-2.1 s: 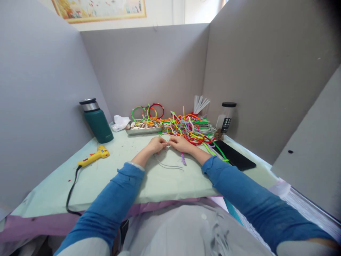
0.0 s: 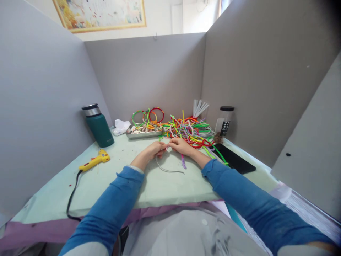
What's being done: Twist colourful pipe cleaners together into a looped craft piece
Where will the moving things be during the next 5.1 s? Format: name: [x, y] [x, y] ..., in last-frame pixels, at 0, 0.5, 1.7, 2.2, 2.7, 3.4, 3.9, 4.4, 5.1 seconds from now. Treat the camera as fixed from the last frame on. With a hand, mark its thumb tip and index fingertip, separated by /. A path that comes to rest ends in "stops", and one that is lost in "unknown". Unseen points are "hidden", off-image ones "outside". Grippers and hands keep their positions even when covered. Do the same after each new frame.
left hand: [169, 146]/[166, 150] [167, 149]/[168, 150] [169, 144]/[167, 148] [169, 143]/[166, 148] [168, 145]/[168, 146] [168, 143]/[167, 146] [167, 144]/[164, 146] [167, 144]/[163, 146] [165, 141]/[167, 140]

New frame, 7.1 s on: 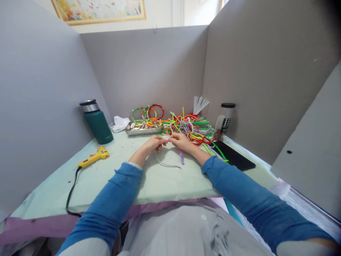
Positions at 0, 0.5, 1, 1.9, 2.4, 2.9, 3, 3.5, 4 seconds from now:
left hand: [167, 141]/[166, 144] [167, 141]/[166, 141] [167, 140]/[167, 141] [167, 141]/[167, 143] [164, 142]/[166, 145] [164, 137]/[163, 139] [166, 138]/[165, 138] [167, 140]/[166, 139] [166, 140]/[164, 142]

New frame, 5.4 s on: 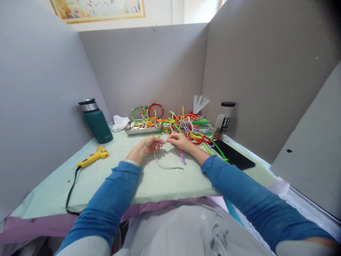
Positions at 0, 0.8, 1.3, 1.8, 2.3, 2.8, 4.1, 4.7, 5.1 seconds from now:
light green pipe cleaner: hidden hidden [161, 135] [161, 135] [161, 135] [161, 135] [161, 135] [169, 122] [173, 109]
left hand: [163, 141]/[164, 143] [166, 140]/[164, 143] [162, 141]/[161, 143] [163, 143]/[163, 145] [166, 141]/[164, 141] [166, 141]/[164, 142] [166, 148]/[163, 148] stops
right hand: [168, 140]/[169, 143] [168, 139]/[170, 144] [168, 140]/[172, 145] [167, 143]/[168, 147] [169, 141]/[169, 145] [169, 141]/[169, 145] [167, 142]/[163, 143] [178, 122]/[172, 119] [188, 114]/[181, 110]

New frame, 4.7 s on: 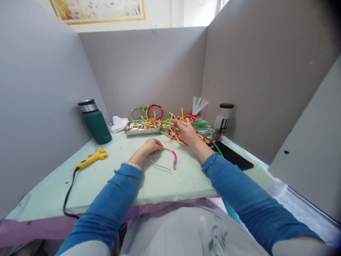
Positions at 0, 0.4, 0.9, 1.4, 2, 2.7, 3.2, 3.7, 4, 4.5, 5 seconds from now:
light green pipe cleaner: [168, 124] [172, 110] [162, 125] [161, 138] [161, 136] [160, 137] [161, 137] [159, 134] [160, 131] [162, 131] [166, 131]
left hand: [165, 149]/[163, 149] [165, 148]/[164, 148] [164, 137]/[163, 141] [158, 135]/[158, 135] [158, 130]/[155, 130] [158, 131]/[155, 131] [162, 134]/[160, 135] [164, 137]/[160, 138] [166, 138]/[164, 140] stops
right hand: [177, 123]/[172, 121] [188, 116]/[181, 112] [173, 129]/[168, 127] [168, 142]/[167, 145] [168, 140]/[167, 144] [168, 141]/[167, 145] [165, 145]/[167, 146] [166, 142]/[166, 143] [166, 140]/[165, 140] [166, 140]/[165, 140] [168, 138]/[170, 139]

